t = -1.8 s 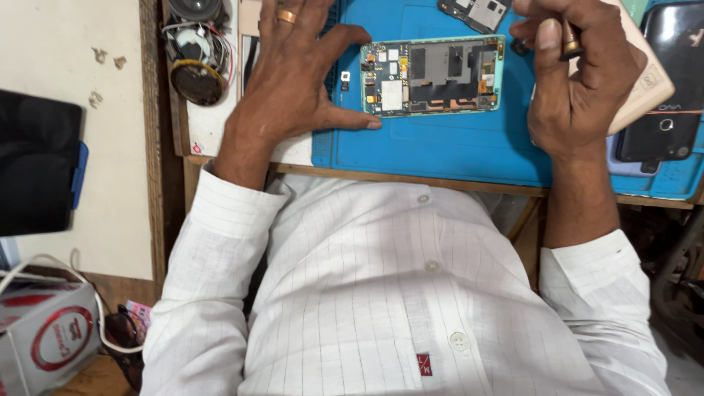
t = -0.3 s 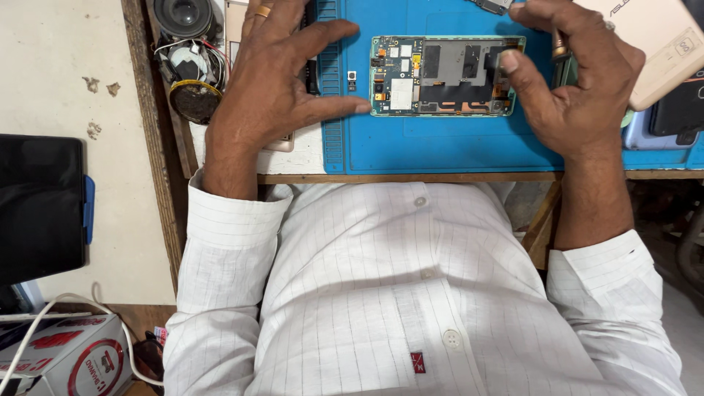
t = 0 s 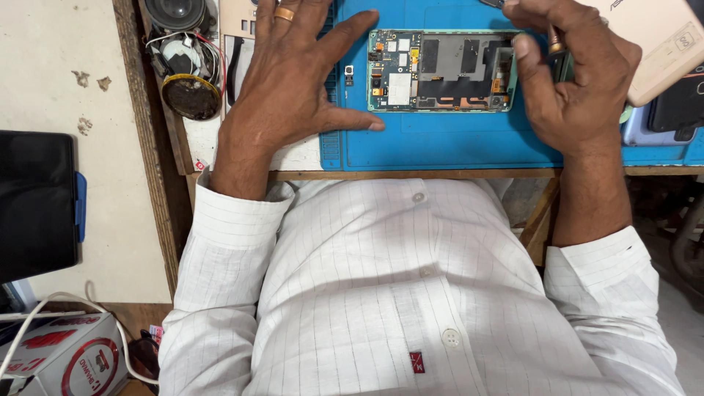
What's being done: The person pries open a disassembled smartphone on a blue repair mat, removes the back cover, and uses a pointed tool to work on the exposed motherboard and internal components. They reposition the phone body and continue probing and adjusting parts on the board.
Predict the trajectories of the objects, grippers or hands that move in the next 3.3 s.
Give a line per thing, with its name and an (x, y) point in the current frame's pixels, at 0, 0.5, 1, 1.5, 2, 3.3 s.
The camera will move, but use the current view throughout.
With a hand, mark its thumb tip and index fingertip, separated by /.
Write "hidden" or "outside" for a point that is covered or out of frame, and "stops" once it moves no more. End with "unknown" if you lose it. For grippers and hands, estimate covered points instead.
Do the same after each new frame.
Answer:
brass-colored precision screwdriver: (554, 35) (556, 35) (557, 35) (557, 31) (567, 27) (522, 65)
left hand: (372, 140)/(368, 24) (373, 134)/(371, 36) (373, 134)/(373, 38) (374, 134)/(374, 33) (370, 138)/(368, 32) (368, 143)/(364, 38)
right hand: (525, 41)/(526, 11) (524, 46)/(528, 15) (519, 44)/(527, 15) (512, 47)/(531, 5) (571, 49)/(549, 23) (529, 64)/(515, 63)

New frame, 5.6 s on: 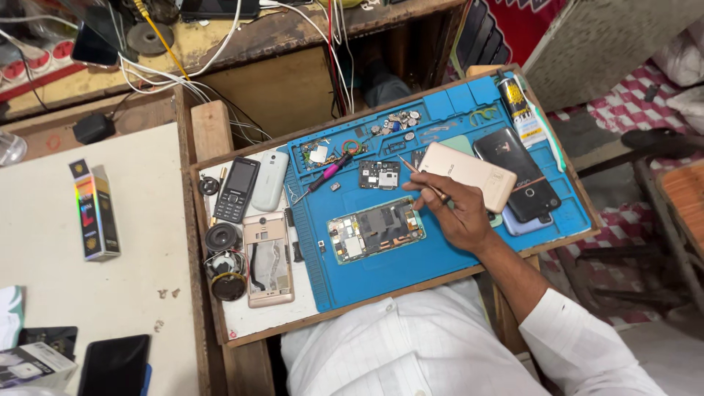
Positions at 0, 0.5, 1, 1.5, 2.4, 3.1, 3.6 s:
brass-colored precision screwdriver: (427, 183) (424, 172) (430, 171) (435, 176) (441, 182) stops
right hand: (424, 193)/(414, 175) (422, 180)/(412, 162) (426, 181)/(416, 160) (429, 185)/(419, 164) (432, 187)/(421, 174) stops

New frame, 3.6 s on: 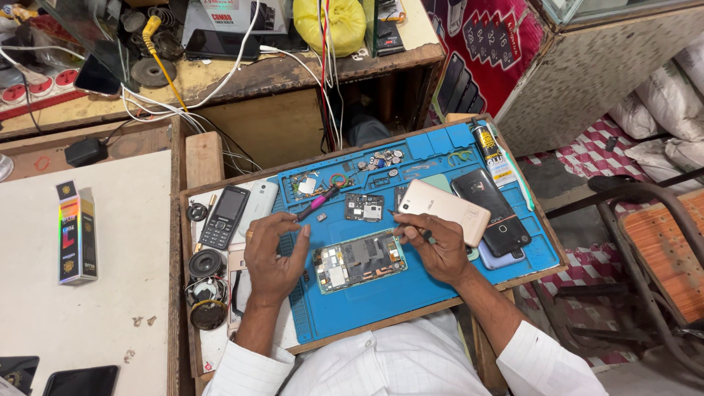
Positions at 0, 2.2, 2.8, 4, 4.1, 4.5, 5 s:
brass-colored precision screwdriver: (415, 227) (419, 210) (426, 224) (410, 229) stops
left hand: (306, 229)/(298, 227) outside (343, 259)/(334, 239) (286, 238)/(292, 221) (285, 238)/(292, 222) stops
right hand: (405, 232)/(396, 218) (416, 221)/(411, 198) (418, 225)/(407, 221) (406, 235)/(396, 220) stops

